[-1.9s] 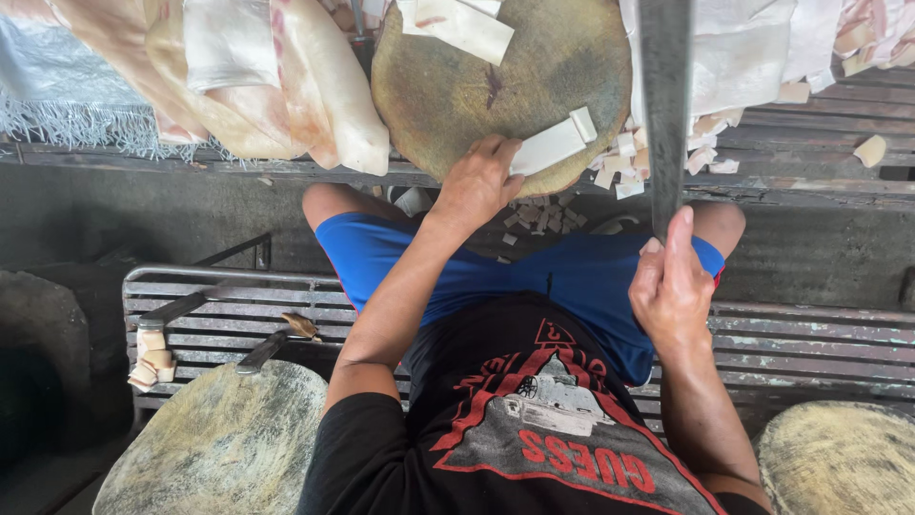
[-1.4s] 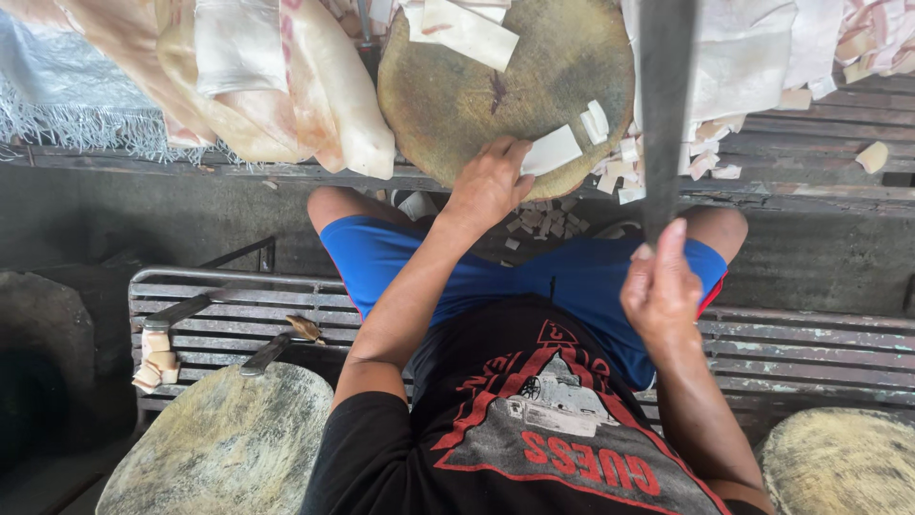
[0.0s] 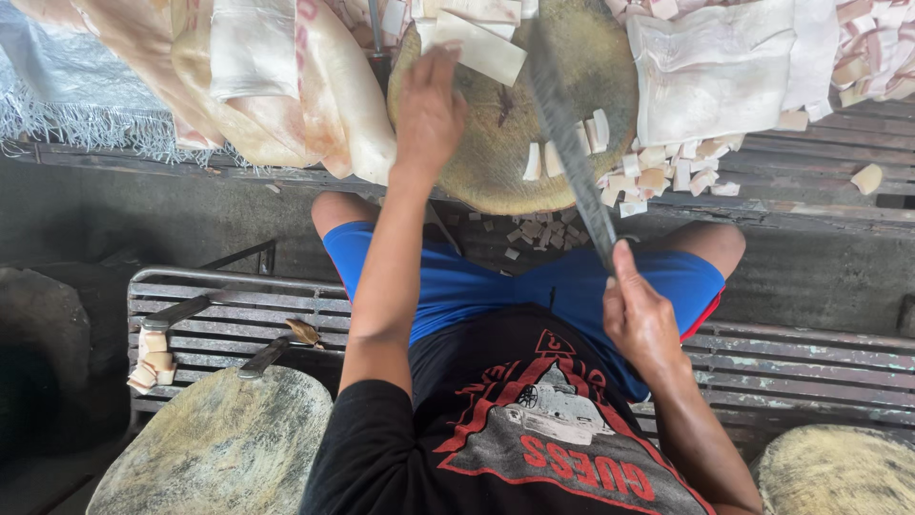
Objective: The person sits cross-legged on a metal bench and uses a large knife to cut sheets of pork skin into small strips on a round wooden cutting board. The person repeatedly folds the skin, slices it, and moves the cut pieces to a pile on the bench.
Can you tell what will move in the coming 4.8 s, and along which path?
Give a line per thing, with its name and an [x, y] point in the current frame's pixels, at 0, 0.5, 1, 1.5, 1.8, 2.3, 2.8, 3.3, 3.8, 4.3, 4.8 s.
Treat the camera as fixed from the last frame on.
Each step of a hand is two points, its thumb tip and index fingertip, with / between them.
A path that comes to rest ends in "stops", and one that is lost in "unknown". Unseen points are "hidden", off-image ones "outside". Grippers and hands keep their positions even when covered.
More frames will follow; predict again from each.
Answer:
large steel knife: [569, 150] [587, 114] [600, 116] [591, 126] [603, 125] [612, 126] [582, 151] [582, 144] [580, 126] [602, 129] [560, 145]
white pork skin strip: [479, 49] [491, 57] [495, 93] [461, 64] [445, 59] [553, 161] [535, 171] [530, 173] stops
white pork skin strip: hidden [480, 12] [492, 84] [458, 66] [442, 62] [433, 95] stops
bunch of chopped pork skin pieces: [579, 140] [617, 113] stops
left hand: [453, 95]/[453, 47] [465, 58]/[462, 29] [484, 118]/[479, 70] [447, 91]/[437, 48] [448, 73]/[437, 51] [524, 183]/[537, 174] [509, 205]/[515, 166] [511, 200]/[511, 169] [520, 193]/[517, 165] [521, 196]/[514, 162] [449, 132]/[414, 90]
right hand: [612, 288]/[624, 240] [624, 239]/[632, 195] [632, 241]/[641, 195] [622, 251]/[633, 204] [628, 252]/[642, 209] [632, 257]/[650, 215] [622, 274]/[629, 229] [621, 271]/[630, 227] [617, 270]/[630, 230] [622, 273]/[642, 239] [608, 287]/[618, 245]

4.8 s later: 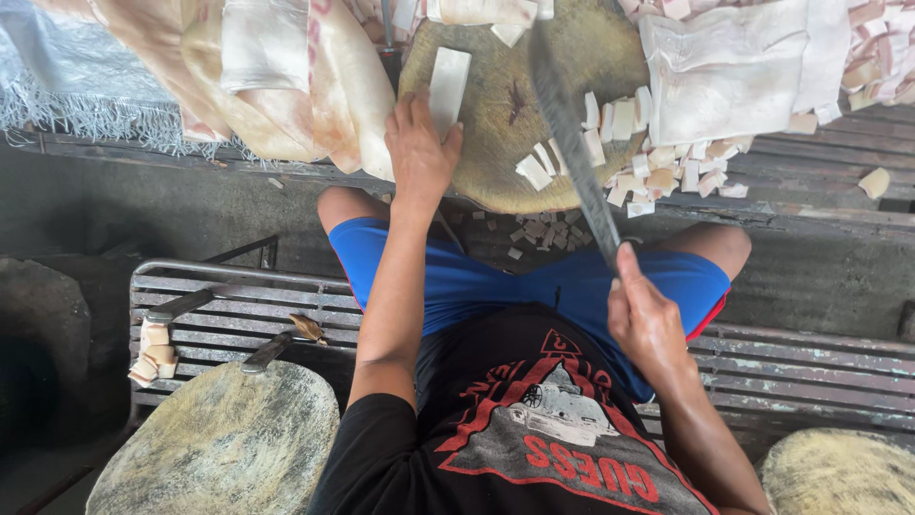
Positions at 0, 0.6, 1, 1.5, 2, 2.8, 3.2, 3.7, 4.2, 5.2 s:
large steel knife: [570, 143] [594, 129] [677, 130] [634, 133] [578, 138] [577, 137] [583, 118] [594, 103] [594, 121] [569, 149]
white pork skin strip: [448, 89] [541, 163] [540, 172] [543, 175] [540, 172] [537, 172] hidden hidden hidden hidden
white pork skin strip: [483, 11] [483, 11] [483, 11] [483, 11] [483, 11] [483, 11] [503, 8] [517, 37] [556, 167] [537, 180]
bunch of chopped pork skin pieces: [608, 122] [627, 111] [606, 119] [606, 119] [606, 119] [606, 119] [622, 103] [639, 93] [610, 115] [610, 115]
left hand: [459, 129]/[424, 87] [518, 193]/[526, 152] [514, 210]/[515, 154] [521, 202]/[516, 163] [530, 193]/[519, 160] [498, 173]/[481, 137] [475, 53]/outside [494, 60]/[490, 38] [535, 196]/[545, 149] [500, 197]/[514, 178]
right hand: [616, 286]/[627, 244] [634, 251]/[640, 207] [657, 266]/[694, 237] [633, 271]/[663, 243] [608, 272]/[618, 234] [617, 282]/[630, 241] [625, 243]/[629, 201] [631, 230]/[638, 185] [625, 253]/[639, 208] [617, 279]/[620, 235]

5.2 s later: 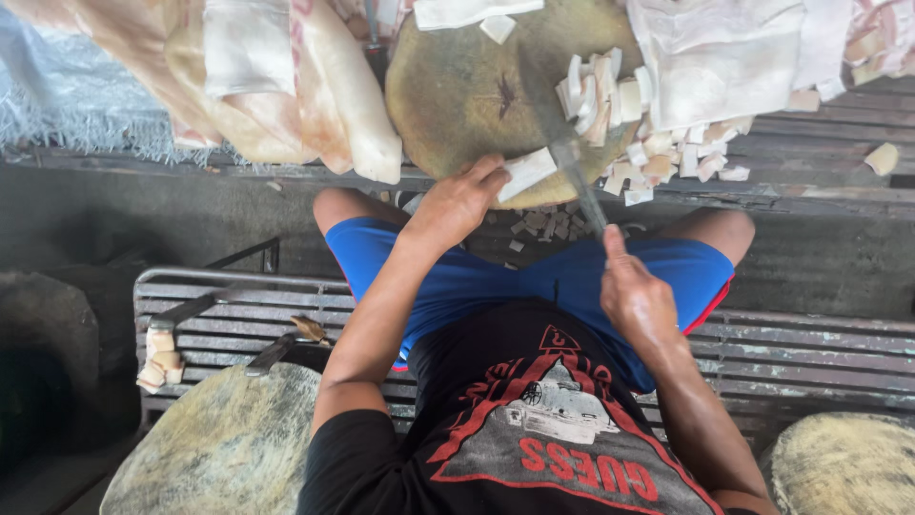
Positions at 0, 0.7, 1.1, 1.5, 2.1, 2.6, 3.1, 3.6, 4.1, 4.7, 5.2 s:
large steel knife: [559, 140] [642, 129] [597, 122] [530, 140] [560, 113] [560, 101] [572, 119] [554, 146] [544, 147] [587, 122] [589, 123]
white pork skin strip: [525, 173] [530, 163] [523, 166] [515, 156] hidden hidden hidden hidden hidden hidden hidden
long white pork skin strip: [476, 9] [476, 9] [476, 9] [476, 9] outside [458, 17] [514, 173] [515, 184] [514, 182] [501, 179] [493, 173]
small square of pork skin: [497, 27] [497, 27] [497, 27] [497, 27] [497, 27] [481, 48] [478, 58] stops
bunch of chopped pork skin pieces: [598, 94] [598, 94] [598, 94] [598, 94] [590, 72] [581, 92] stops
left hand: [491, 191]/[504, 172] [505, 181]/[516, 167] [504, 180]/[508, 172] [499, 183]/[506, 163] [450, 27]/outside [464, 48]/[459, 51] [499, 181]/[499, 162] [483, 218]/[478, 184] [492, 204]/[487, 175] [499, 199]/[495, 171] [511, 192]/[502, 158]
right hand: [613, 269]/[613, 225] [641, 261]/[670, 235] [629, 265]/[649, 229] [594, 268]/[592, 221] [614, 234]/[614, 192] [612, 216]/[613, 174] [617, 242]/[623, 196] [608, 270]/[607, 226] [604, 271]/[603, 224] [624, 265]/[638, 227] [618, 265]/[636, 228]

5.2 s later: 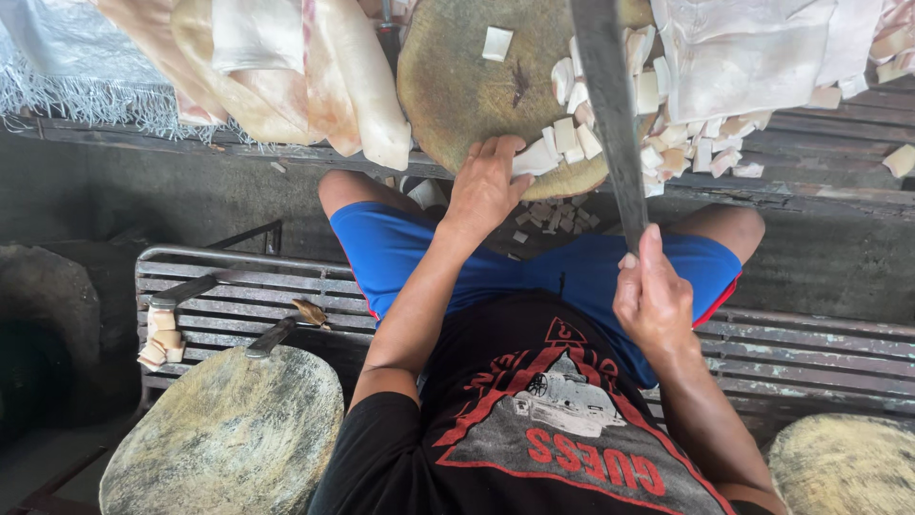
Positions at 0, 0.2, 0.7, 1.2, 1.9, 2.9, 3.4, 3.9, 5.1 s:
large steel knife: [613, 114] [538, 142] [525, 150] [569, 128] [898, 21] [642, 74] [628, 88] [638, 80] [611, 109]
large pork skin sheet: [746, 57] [746, 57] [746, 57] [746, 57] [746, 57] [593, 64] [605, 53] [617, 45] [573, 91]
bunch of chopped pork skin pieces: [600, 89] [600, 89] [600, 89] [605, 81] outside hidden hidden hidden hidden
left hand: [527, 183]/[520, 147] [515, 191]/[509, 153] [509, 189]/[501, 162] [568, 205]/[565, 190] [713, 53]/[664, 21] [491, 109]/[477, 92] [509, 1]/outside unknown
right hand: [633, 262]/[656, 225] [601, 271]/[599, 225] [600, 275]/[596, 232] [648, 223]/[637, 184] [839, 107]/[910, 49] [662, 213]/[678, 169] [653, 219]/[666, 176] [659, 213]/[673, 171] [663, 257]/[682, 213]

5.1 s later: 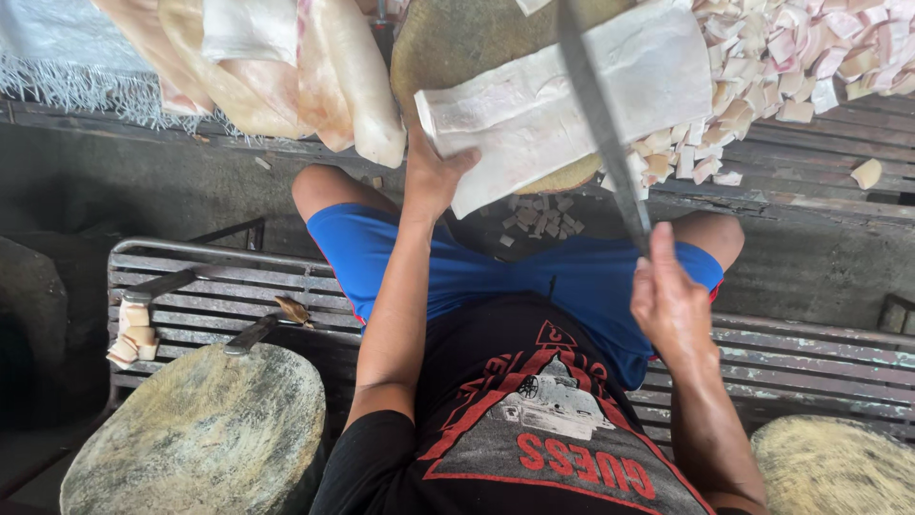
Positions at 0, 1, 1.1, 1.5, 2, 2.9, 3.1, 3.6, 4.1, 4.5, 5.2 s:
large steel knife: [600, 122] [558, 108] [601, 94] [562, 111] [591, 81] [553, 131] [572, 120] [563, 86] [556, 114] [588, 101] [533, 105]
large pork skin sheet: [565, 103] [543, 115] [536, 113] [483, 150] [508, 133] [503, 139] [497, 146] [494, 149] [488, 158] [499, 137] [487, 141]
left hand: [476, 152]/[441, 114] [466, 171]/[443, 125] [466, 172]/[444, 126] [460, 176]/[441, 134] [489, 146]/[464, 120] [484, 152]/[461, 121] [484, 155]/[464, 124] [485, 160]/[465, 131] [480, 166]/[465, 125] [496, 116]/[495, 65] [459, 134]/[442, 112]
right hand: [648, 267]/[667, 225] [613, 236]/[619, 191] [641, 237]/[660, 195] [604, 245]/[612, 196] [620, 214]/[633, 169] [605, 262]/[610, 217] [613, 255]/[622, 207] [616, 232]/[628, 190] [603, 242]/[607, 191] [622, 225]/[629, 178] [589, 229]/[594, 185]

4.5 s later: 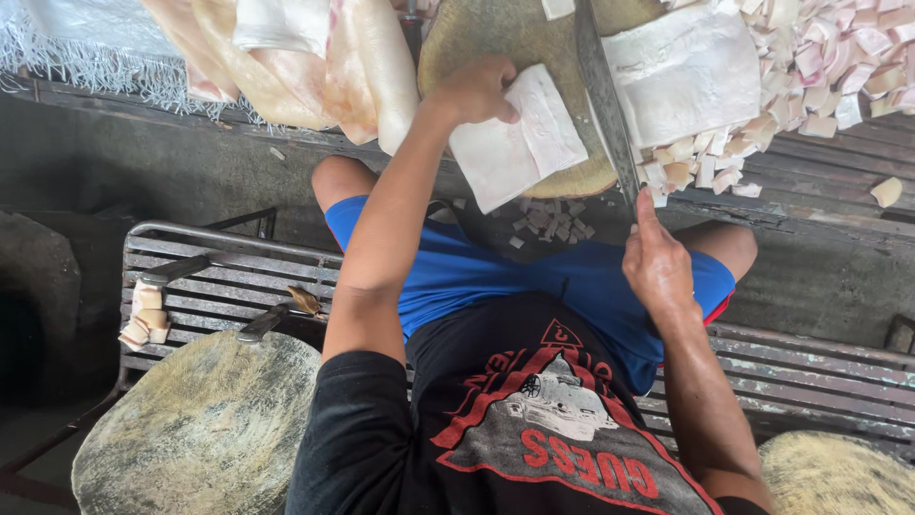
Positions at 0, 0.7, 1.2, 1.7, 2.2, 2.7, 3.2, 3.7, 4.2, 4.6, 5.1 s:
large steel knife: [608, 107] [554, 109] [554, 108] [579, 87] [530, 118] [534, 118] [573, 95] [532, 104] [531, 122] [707, 103] [710, 108]
large pork skin sheet: [518, 139] [508, 142] [506, 138] [518, 145] [506, 147] [506, 144] [517, 131] [510, 132] [509, 136] [552, 148] [559, 148]
left hand: [514, 118]/[516, 68] [477, 134]/[461, 112] [474, 130]/[463, 110] [497, 122]/[482, 101] [469, 136]/[464, 102] [467, 139]/[462, 109] [489, 120]/[482, 100] [479, 125]/[460, 100] [496, 137]/[466, 104] [550, 145]/[595, 86] [568, 166]/[622, 95]
right hand: [635, 231]/[644, 186] [602, 234]/[611, 191] [602, 239]/[607, 189] [603, 208]/[616, 160] [579, 245]/[583, 197] [574, 251]/[581, 199] [602, 215]/[612, 172] [587, 234]/[592, 185] [580, 241]/[586, 193] [663, 232]/[705, 192] [667, 231]/[704, 193]

